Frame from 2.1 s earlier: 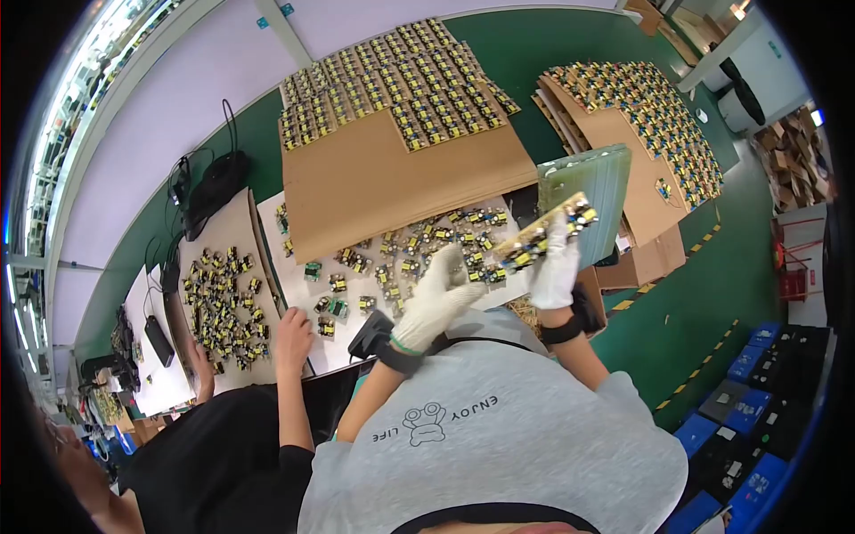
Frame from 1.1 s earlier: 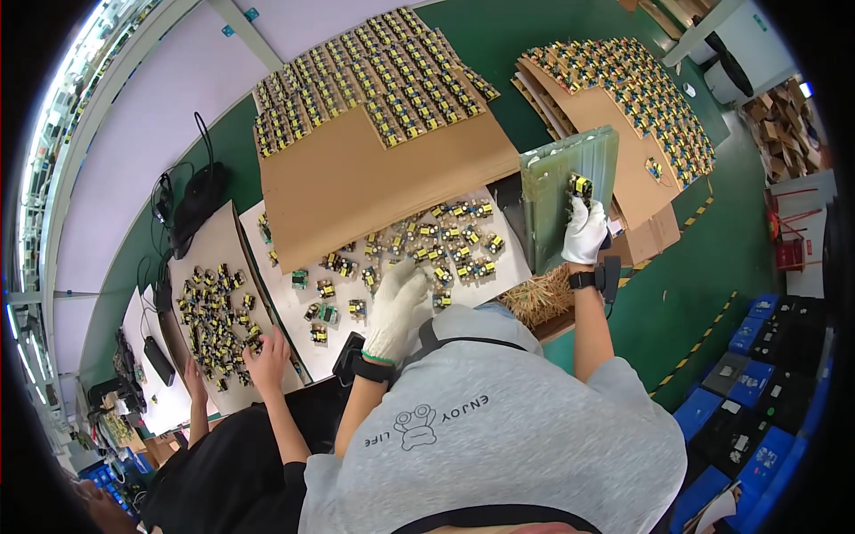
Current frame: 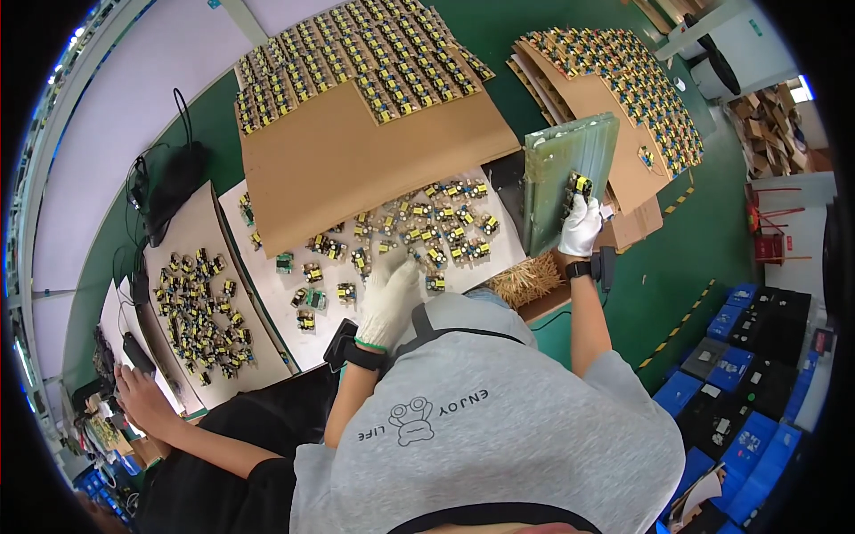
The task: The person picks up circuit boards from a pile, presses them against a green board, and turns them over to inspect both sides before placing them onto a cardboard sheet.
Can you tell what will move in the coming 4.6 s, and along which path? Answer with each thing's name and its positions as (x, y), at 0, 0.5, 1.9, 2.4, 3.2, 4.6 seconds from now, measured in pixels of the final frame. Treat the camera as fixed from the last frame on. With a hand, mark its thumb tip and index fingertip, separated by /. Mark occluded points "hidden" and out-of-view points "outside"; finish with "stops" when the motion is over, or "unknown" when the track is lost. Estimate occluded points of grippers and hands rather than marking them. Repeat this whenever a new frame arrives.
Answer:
long circuit board strip with yellow and black components: (578, 188) (581, 192) (581, 188) (577, 188) (577, 186) (579, 168)
right hand: (575, 195)/(577, 201) (582, 200)/(582, 201) (585, 194)/(585, 196) (577, 193)/(580, 198) (576, 190)/(582, 197) (567, 174)/(579, 176)

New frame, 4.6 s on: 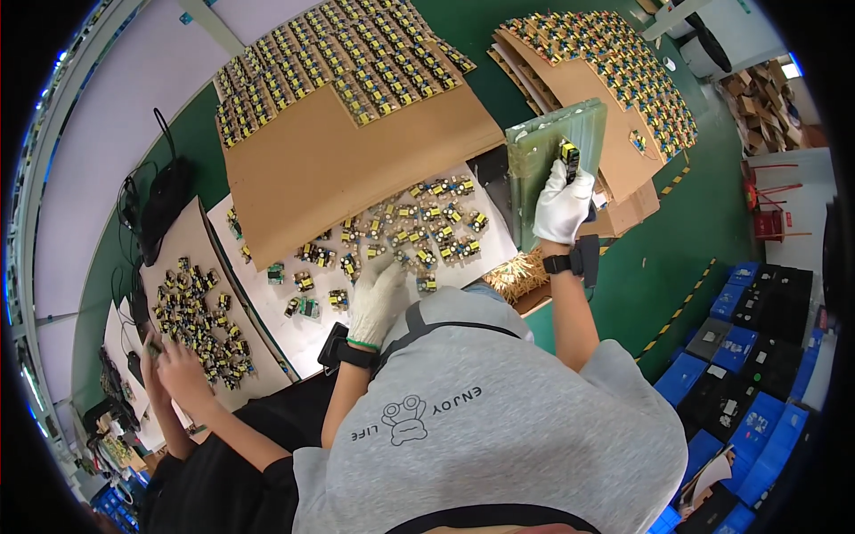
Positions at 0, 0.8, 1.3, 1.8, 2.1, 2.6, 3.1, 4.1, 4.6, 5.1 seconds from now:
long circuit board strip with yellow and black components: (569, 158) (571, 150) (593, 200) (571, 207) (574, 206) (565, 198) (571, 180) (576, 163) (568, 207) (567, 214)
left hand: (399, 265)/(393, 255) (414, 272)/(408, 256) (401, 283)/(404, 273) (394, 283)/(393, 273) (387, 270)/(384, 261) (386, 273)/(384, 264) (388, 274)/(385, 265) (395, 272)/(395, 265) (394, 267)/(395, 260) (396, 269)/(398, 275)
right hand: (557, 165)/(570, 166) (577, 155)/(573, 162) (610, 170)/(587, 199) (587, 187)/(570, 201) (597, 186)/(576, 202) (577, 170)/(560, 187) (549, 182)/(567, 185) (576, 165)/(575, 173) (551, 205)/(570, 207) (569, 217)/(570, 212)

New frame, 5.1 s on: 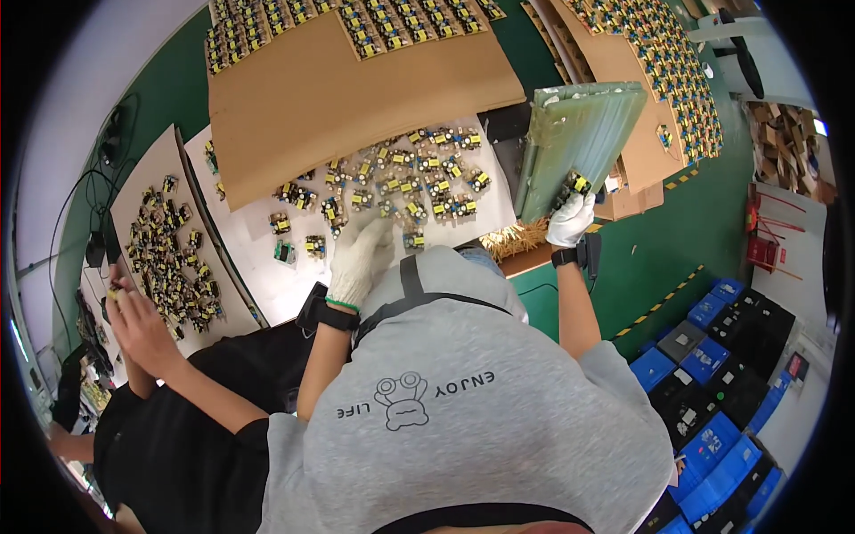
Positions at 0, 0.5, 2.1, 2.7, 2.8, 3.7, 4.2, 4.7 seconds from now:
long circuit board strip with yellow and black components: (573, 188) (577, 185) (583, 176) (579, 216) (570, 219) (504, 216) (501, 227) (468, 250)
left hand: (381, 220)/(383, 225) (381, 224)/(380, 216) (383, 217)/(386, 209) (365, 229)/(367, 213) (373, 229)/(372, 207) (482, 304)/(484, 263) (482, 327)/(494, 289) (454, 334)/(474, 295)
right hand: (575, 193)/(576, 187) (580, 190)/(576, 195) (600, 167)/(596, 157) (625, 218)/(582, 207) (623, 221)/(574, 208) (582, 183)/(470, 146) (462, 168)/(422, 164) (539, 149)/(452, 147)

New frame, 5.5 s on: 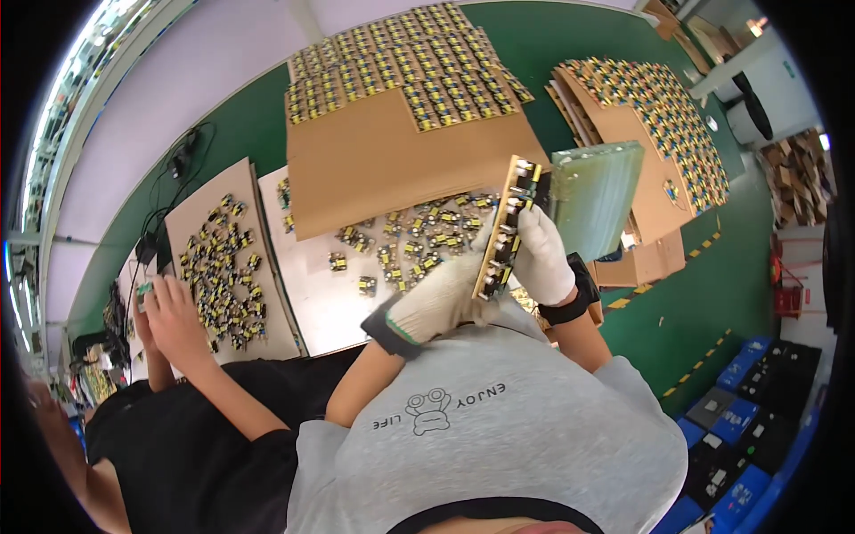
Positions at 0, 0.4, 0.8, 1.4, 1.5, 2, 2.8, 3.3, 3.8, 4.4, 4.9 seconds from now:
long circuit board strip with yellow and black components: (508, 228) (599, 236) (597, 223) (592, 225) (591, 225) (596, 206) (602, 223) (585, 237) (590, 256) (594, 251) (592, 249)
left hand: (486, 273)/(499, 261) (438, 234)/(449, 235) (447, 242)/(455, 243) (453, 245)/(460, 250) (454, 243)/(461, 250) (455, 241)/(457, 250) (445, 246)/(455, 247) (456, 240)/(463, 244) (438, 248)/(449, 250) stops
right hand: (531, 205)/(500, 210) (590, 241)/(595, 242) (598, 230)/(601, 229) (584, 228)/(593, 230) (582, 231)/(594, 231) (589, 207)/(600, 211) (598, 222)/(603, 228) (589, 227)/(587, 236) (590, 258)/(593, 257) (600, 255)/(596, 256) (600, 253)/(592, 257)

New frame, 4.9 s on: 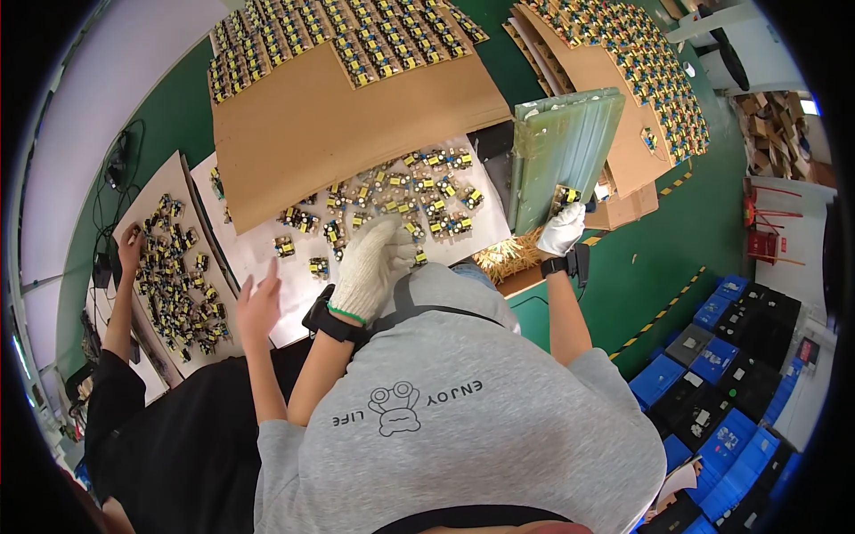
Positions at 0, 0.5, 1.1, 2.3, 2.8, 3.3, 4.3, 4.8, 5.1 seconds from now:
long circuit board strip with yellow and black components: (564, 200) (559, 228) (579, 215) (536, 213) (535, 213) (545, 221) (589, 253) (614, 254) (615, 232)
left hand: (388, 222)/(401, 218) (385, 224)/(401, 219) (458, 212)/(465, 209) (456, 209)/(454, 207) (470, 203)/(467, 206) (475, 198)/(471, 199) (502, 201)/(496, 206) (499, 207)/(494, 207) (492, 210)/(489, 208)
right hand: (573, 204)/(564, 208) (581, 221)/(576, 208) (627, 187)/(580, 204) (536, 218)/(541, 215) (535, 217)/(538, 217) (558, 215)/(543, 209) (589, 236)/(588, 234) (646, 242)/(608, 235) (651, 219)/(605, 218)

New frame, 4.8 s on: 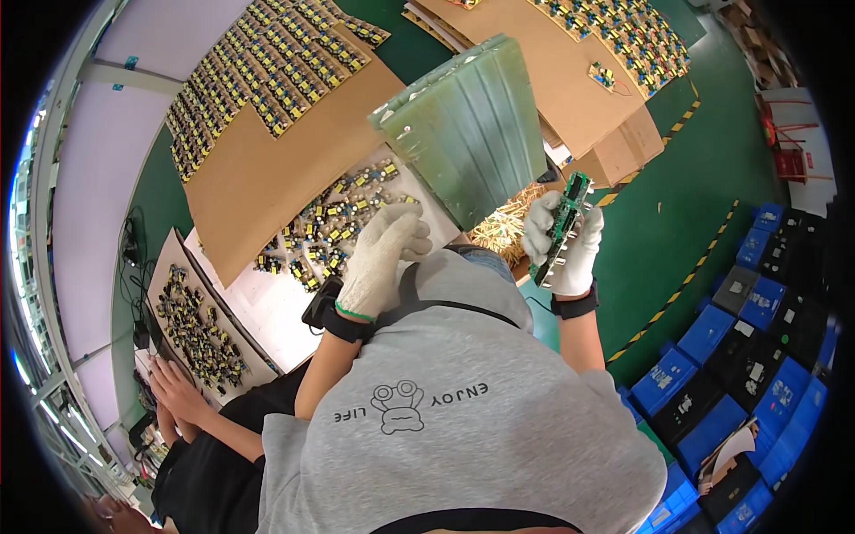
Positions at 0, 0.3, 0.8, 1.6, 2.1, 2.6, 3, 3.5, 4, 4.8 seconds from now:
long circuit board strip with yellow and black components: (562, 230) (519, 216) (453, 204) (450, 181) (453, 190) (446, 197) (427, 201) (402, 205) (410, 200) (421, 193)
left hand: (408, 217)/(417, 214) (398, 223)/(410, 217) (365, 240)/(381, 228) (354, 239)/(366, 229) (354, 239)/(366, 229) (354, 239)/(367, 231) (354, 242)/(366, 232) (353, 245)/(365, 233) (350, 244)/(367, 235) (372, 242)/(372, 224)
right hand: (601, 206)/(551, 209) (567, 184)/(505, 201) (493, 152)/(462, 186) (510, 120)/(447, 160) (464, 176)/(465, 191) (508, 146)/(456, 195) (501, 149)/(430, 200) (456, 144)/(407, 196) (453, 129)/(409, 191) (486, 132)/(377, 165)

